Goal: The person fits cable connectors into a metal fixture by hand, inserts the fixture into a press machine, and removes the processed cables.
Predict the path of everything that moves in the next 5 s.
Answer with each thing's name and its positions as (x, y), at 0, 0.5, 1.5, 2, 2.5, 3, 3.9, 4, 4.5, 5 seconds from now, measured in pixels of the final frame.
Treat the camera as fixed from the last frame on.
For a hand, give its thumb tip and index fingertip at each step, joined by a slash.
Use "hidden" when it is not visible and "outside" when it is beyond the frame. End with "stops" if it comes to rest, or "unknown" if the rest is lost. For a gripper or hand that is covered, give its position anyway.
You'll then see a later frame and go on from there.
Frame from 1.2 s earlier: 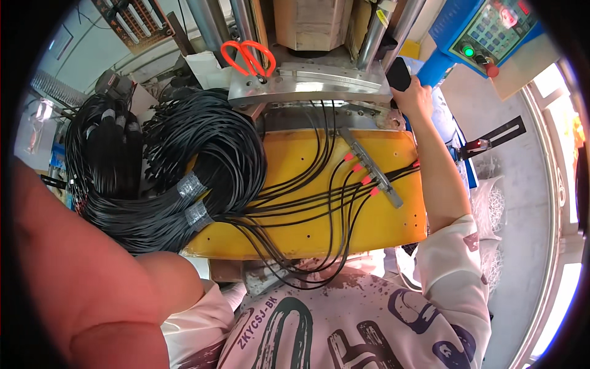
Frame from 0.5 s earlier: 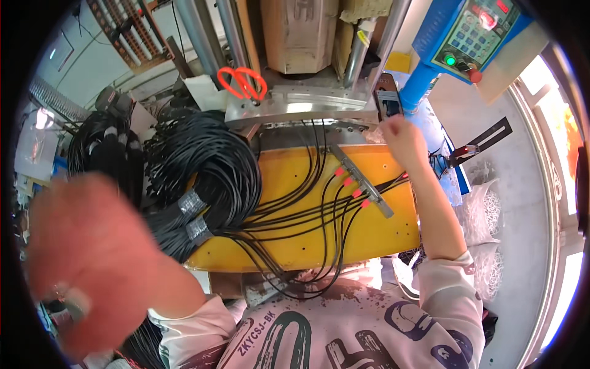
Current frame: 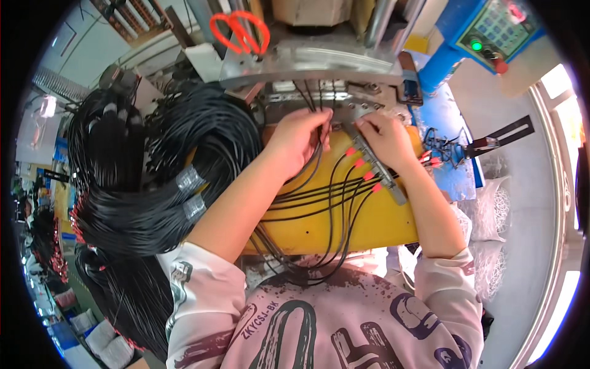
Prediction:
bunch of black cables with red connectors: (341, 226) (341, 226) (341, 226) (326, 181) (321, 165) (321, 155) stops
bunch of black cables with red connectors: (312, 198) (312, 198) (312, 198) (312, 198) (312, 198) (312, 198) (312, 198) (312, 198) (365, 172) (361, 221)
left hand: (323, 109)/(326, 111) (311, 76)/(316, 79) (298, 180)/(293, 170) (369, 116)/(356, 121) (317, 80)/(293, 62) (269, 253)/(282, 220) (239, 246)/(241, 217) (254, 248)/(258, 215) (343, 184)/(345, 170) (389, 193)/(390, 201)
right hand: (360, 123)/(362, 124) (351, 54)/(355, 47) (411, 148)/(419, 138) (355, 66)/(356, 62) (321, 65)/(324, 51) (373, 238)/(359, 220) (384, 233)/(377, 209) (380, 234)/(375, 212) (373, 204)/(369, 208) (399, 159)/(390, 149)

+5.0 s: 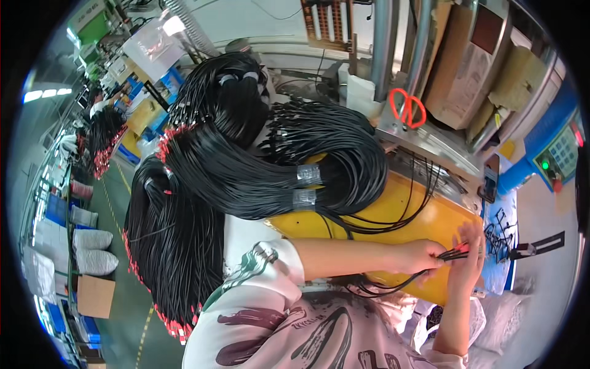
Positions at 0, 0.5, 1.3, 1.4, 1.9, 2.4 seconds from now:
metal fixture bar: hidden hidden (440, 177) (438, 181) (433, 193) (433, 198)
bunch of black cables with red connectors: (417, 271) (402, 239) (408, 250) stops
left hand: (446, 258)/(443, 266) (432, 201)/(435, 202) (430, 219)/(433, 219) (430, 220)/(433, 220) (428, 213)/(429, 218) (424, 194)/(428, 209)
right hand: (463, 236)/(459, 226) (448, 193)/(452, 180) (450, 204)/(445, 191) (446, 206)/(443, 193) (433, 218)/(440, 198) (431, 223)/(440, 206)

